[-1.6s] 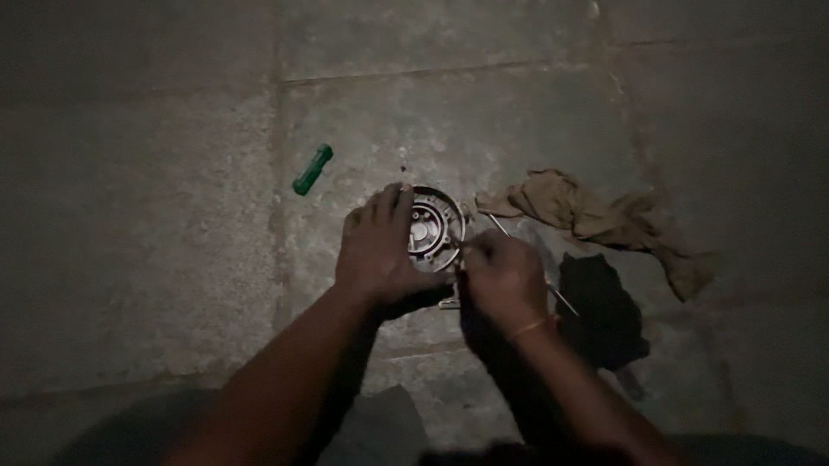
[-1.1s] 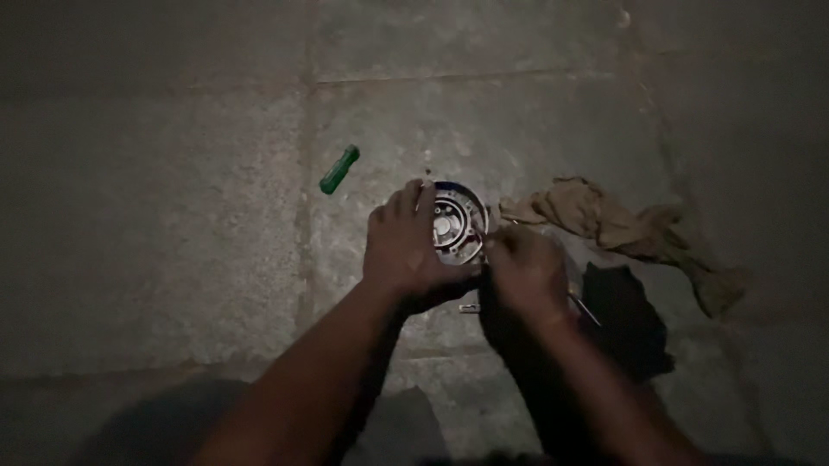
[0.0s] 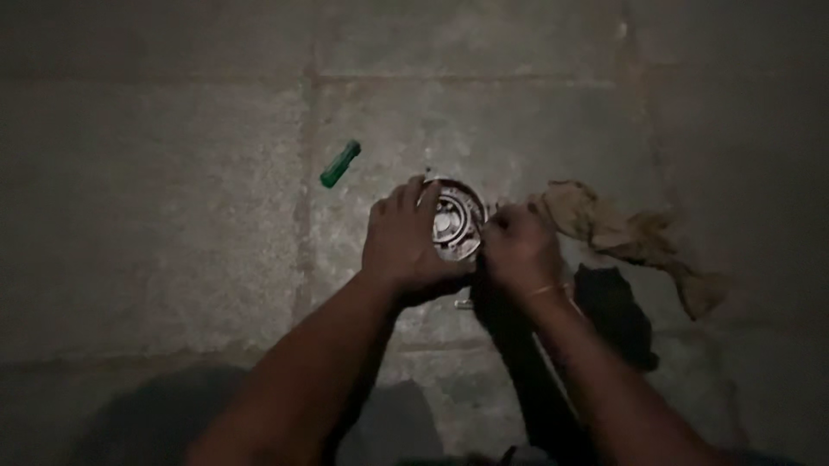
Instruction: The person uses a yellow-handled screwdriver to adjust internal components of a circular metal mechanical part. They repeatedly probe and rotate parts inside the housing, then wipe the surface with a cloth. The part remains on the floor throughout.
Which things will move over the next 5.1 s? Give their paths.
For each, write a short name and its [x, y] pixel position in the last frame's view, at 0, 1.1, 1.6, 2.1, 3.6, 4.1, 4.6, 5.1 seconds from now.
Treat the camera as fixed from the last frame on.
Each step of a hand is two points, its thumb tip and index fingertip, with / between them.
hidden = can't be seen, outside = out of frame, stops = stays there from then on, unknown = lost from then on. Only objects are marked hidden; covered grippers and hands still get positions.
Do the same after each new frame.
dark metal scraper tool: [484, 227] [466, 248] [473, 232] [467, 228] [474, 230] [469, 220] [473, 232] [469, 221]
left hand: [473, 266]/[432, 183] [473, 264]/[434, 177] [464, 273]/[424, 183] [460, 277]/[424, 185] [467, 270]/[426, 178] [462, 262]/[425, 177] stops
right hand: [491, 231]/[499, 223] [474, 252]/[479, 247] [475, 235]/[483, 232] [474, 233]/[481, 225] [475, 230]/[481, 227] [465, 226]/[474, 213] [469, 221]/[470, 214] [462, 221]/[470, 214]

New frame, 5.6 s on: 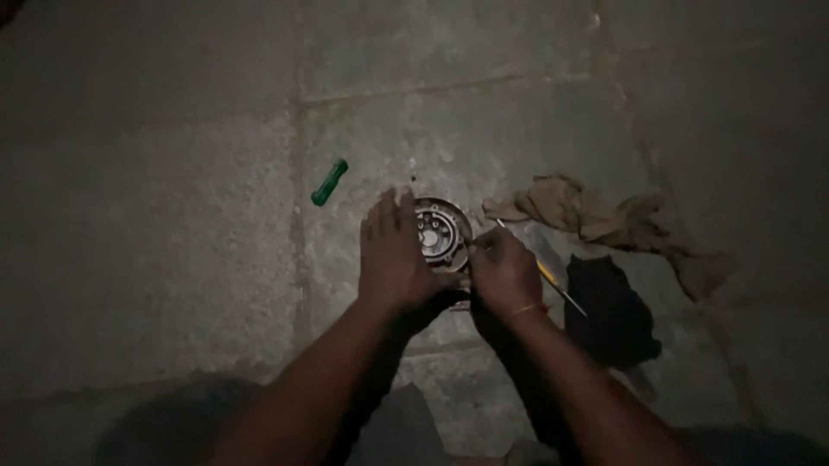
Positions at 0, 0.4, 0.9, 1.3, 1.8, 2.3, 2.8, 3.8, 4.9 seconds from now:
circular metal housing: [433, 238] [433, 238] [433, 238] [433, 238] [433, 238] [433, 238] [439, 228] [447, 214] [443, 218]
dark metal scraper tool: [471, 243] [475, 235] [469, 234] [471, 226] [477, 232] [502, 234] [486, 238] hidden [489, 208]
left hand: [466, 276]/[404, 187] [463, 273]/[401, 193] [455, 270]/[405, 190] [459, 271]/[408, 191] [462, 268]/[412, 188] [388, 202]/[373, 216] [407, 206]/[416, 205] [383, 177]/[420, 179] [399, 140]/[407, 196]
right hand: [469, 246]/[477, 242] [477, 236]/[483, 234] [475, 232]/[482, 230] [475, 226]/[483, 225] [481, 225]/[493, 219] [519, 239]/[516, 234] [494, 252]/[485, 243] [511, 234]/[509, 219] [506, 226]/[494, 211]

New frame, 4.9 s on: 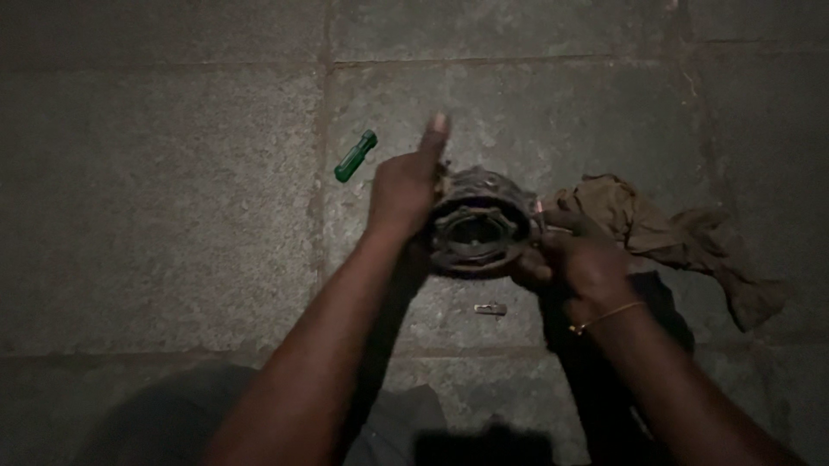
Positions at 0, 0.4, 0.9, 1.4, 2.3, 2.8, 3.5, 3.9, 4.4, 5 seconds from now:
circular metal housing: [482, 223] [450, 202] [461, 211] [464, 205] [436, 198] [468, 207] [466, 208] [429, 215] [464, 210] [441, 227]
brown cloth rag: [663, 236] [663, 236] [663, 236] [628, 221] [553, 213] [551, 206] [518, 193] [481, 180] [537, 204] [457, 170]
dark metal scraper tool: [544, 223] [520, 235] [531, 222] [539, 254] [539, 254] [539, 254] [539, 254] [539, 254] hidden hidden
left hand: [441, 125]/[438, 187] [405, 127]/[423, 171] [413, 152]/[424, 189] [417, 164]/[426, 184] [425, 173]/[414, 172] [429, 171]/[420, 170] [432, 173]/[421, 173] [415, 163]/[420, 169] stops
right hand: [545, 234]/[532, 215] [538, 258]/[540, 233] [549, 249]/[552, 232] [629, 231]/[647, 224] [446, 188]/[449, 151] [512, 239]/[507, 217] [533, 225]/[520, 204] [445, 204]/[433, 183] [547, 233]/[541, 218] [455, 198]/[444, 191]

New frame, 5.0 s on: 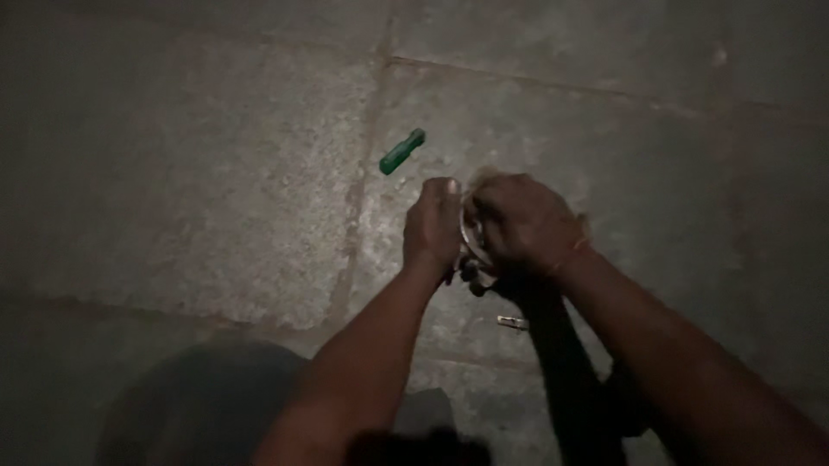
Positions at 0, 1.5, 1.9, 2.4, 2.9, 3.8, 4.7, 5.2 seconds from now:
circular metal housing: [477, 243] [502, 236] [505, 232] [504, 233] [495, 226] hidden [504, 224] [507, 222]
brown cloth rag: [495, 189] [547, 229] [577, 189] [559, 233] [526, 225] [470, 197] [560, 202] [709, 212]
right hand: [486, 215]/[477, 206] [546, 257]/[548, 238] [568, 189]/[564, 172] [550, 272]/[543, 252] [512, 293]/[484, 253] [470, 197]/[473, 185] [543, 187]/[551, 177] [777, 134]/[780, 147]

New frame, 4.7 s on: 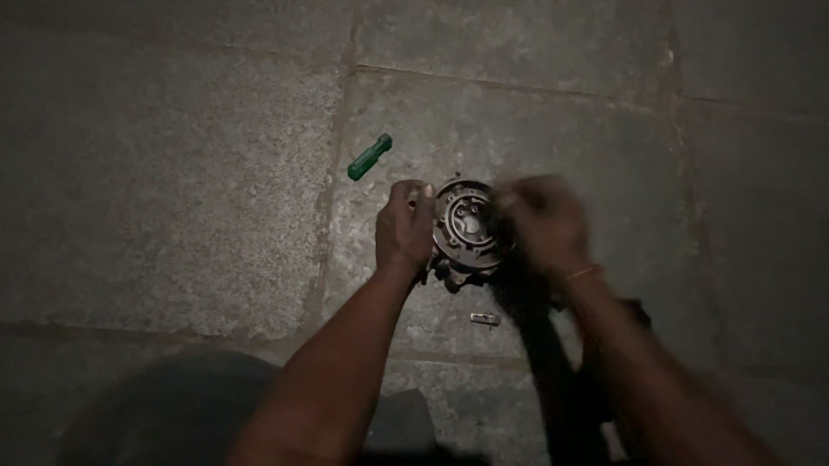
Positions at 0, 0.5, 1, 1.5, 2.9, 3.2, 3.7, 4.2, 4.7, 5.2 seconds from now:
brown cloth rag: [516, 207] [652, 211] [673, 251] stops
yellow-handled screwdriver: [568, 296] [568, 296] [568, 296] [568, 296] [586, 203] [541, 248] [537, 258] [537, 261] [539, 245] [533, 230]
right hand: [504, 192]/[511, 182] [716, 135]/[721, 147] [565, 254]/[576, 241] [573, 269]/[590, 269] [550, 205]/[563, 202] [512, 240]/[520, 235] [510, 247]/[504, 234] [506, 249]/[500, 236] [507, 234]/[503, 225] [498, 227]/[493, 223]

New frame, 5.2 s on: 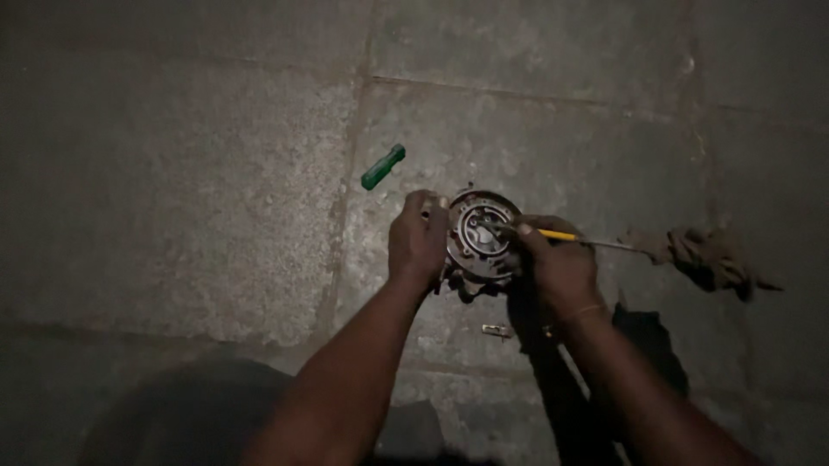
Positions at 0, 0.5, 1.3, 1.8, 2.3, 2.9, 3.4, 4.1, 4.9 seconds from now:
circular metal housing: [484, 237] [481, 238] [481, 238] [480, 240] [480, 240] [486, 240] [484, 241] [483, 239] [447, 194]
yellow-handled screwdriver: [557, 236] [542, 216] [525, 237] [532, 240] [537, 242] [641, 203] [628, 286] [646, 287] [646, 287]
small shiny metal piece: [496, 330] [496, 330] [496, 330] [496, 330] [496, 330] [496, 330] [496, 330] [491, 333] [523, 329]
left hand: [444, 199]/[435, 192] [446, 196]/[437, 193] [445, 200]/[434, 192] [443, 196]/[434, 196] [443, 196]/[434, 194] [443, 194]/[434, 192] [442, 193]/[434, 193] [438, 196]/[433, 197] [397, 145]/[405, 150]
right hand: [520, 232]/[515, 228] [512, 216]/[514, 218] [502, 224]/[507, 221] [506, 231]/[508, 230] [502, 235]/[501, 236] [603, 205]/[600, 222] [596, 289]/[623, 308] [499, 341]/[504, 316] [602, 292]/[615, 288]

